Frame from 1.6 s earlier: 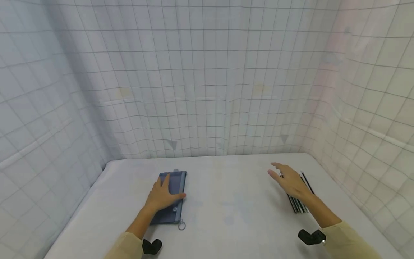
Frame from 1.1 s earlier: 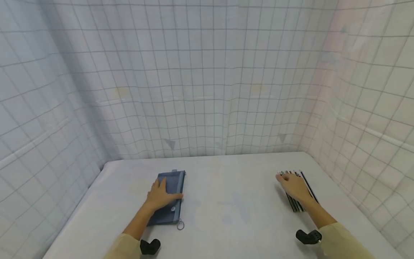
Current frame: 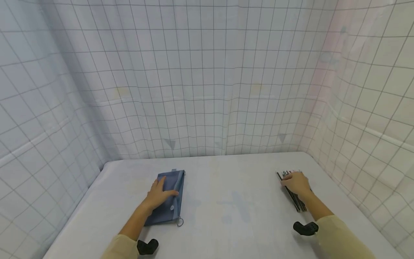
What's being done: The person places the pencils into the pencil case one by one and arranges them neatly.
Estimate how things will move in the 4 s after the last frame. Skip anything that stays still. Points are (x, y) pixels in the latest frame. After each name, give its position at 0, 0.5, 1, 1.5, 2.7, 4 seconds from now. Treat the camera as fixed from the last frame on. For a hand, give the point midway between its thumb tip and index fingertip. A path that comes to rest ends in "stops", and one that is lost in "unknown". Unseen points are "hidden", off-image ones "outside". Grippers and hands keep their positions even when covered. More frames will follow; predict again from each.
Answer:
dark pencil: (288, 191) (286, 186) (271, 181) (263, 182) (224, 183) (194, 189)
right hand: (275, 181) (273, 174) (262, 170) (253, 172) (214, 173) (184, 180)

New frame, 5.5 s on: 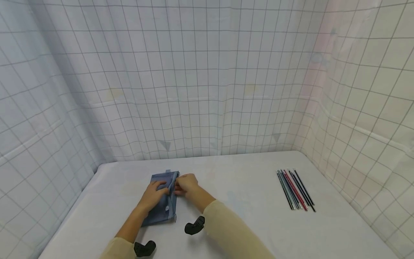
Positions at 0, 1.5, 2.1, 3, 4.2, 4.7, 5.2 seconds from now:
right hand: (170, 180) (199, 169) (208, 170) (224, 168) (253, 169) (267, 170) (273, 174)

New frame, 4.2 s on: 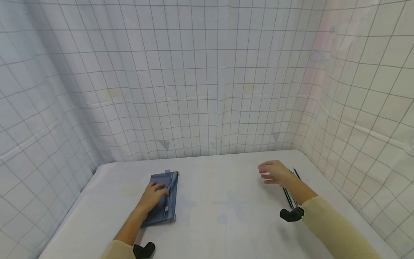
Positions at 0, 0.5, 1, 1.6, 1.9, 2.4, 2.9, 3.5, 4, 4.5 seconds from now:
dark pencil: (285, 191) (285, 191) (285, 191) (282, 189) (283, 189) (285, 188) (277, 183) (264, 180) (256, 179) (247, 179)
right hand: (253, 168) (267, 169) (273, 173) (271, 181) (271, 179) (272, 176) (266, 173) (252, 170) (245, 170) (236, 169)

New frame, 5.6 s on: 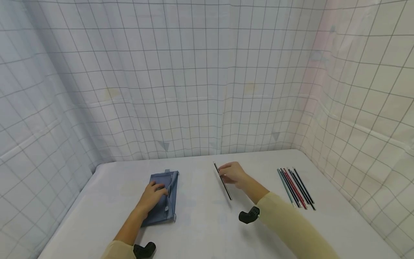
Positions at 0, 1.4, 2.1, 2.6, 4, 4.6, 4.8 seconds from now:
dark pencil: (223, 181) (196, 188) (184, 192) (175, 197) hidden hidden hidden
right hand: (212, 171) (187, 178) (175, 183) (168, 183) (168, 180) (184, 167) (192, 163)

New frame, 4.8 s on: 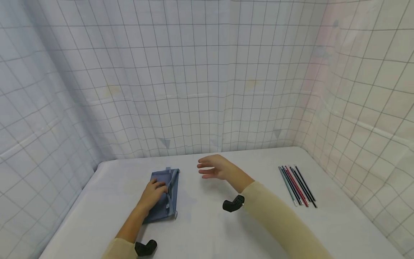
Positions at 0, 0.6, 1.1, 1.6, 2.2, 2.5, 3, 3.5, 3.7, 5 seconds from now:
light teal pencil: (287, 186) (287, 186) (287, 186) (287, 186) (287, 186) (287, 186) (287, 186) (286, 185) (285, 184) (267, 174)
right hand: (193, 161) (209, 158) (228, 158) (246, 159) (267, 162) (274, 168) (277, 173) (276, 178) (275, 178) (256, 167)

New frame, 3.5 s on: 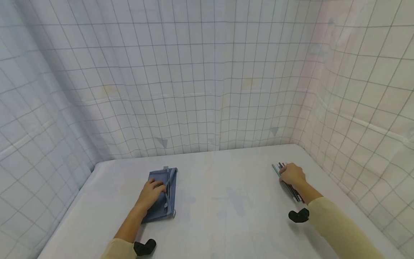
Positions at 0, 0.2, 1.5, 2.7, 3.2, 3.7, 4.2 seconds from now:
light teal pencil: (283, 183) (283, 182) (265, 172) (229, 177) (211, 180) (197, 185) (185, 188)
right hand: (274, 176) (273, 176) (254, 165) (218, 170) (201, 174) (187, 178) (175, 183)

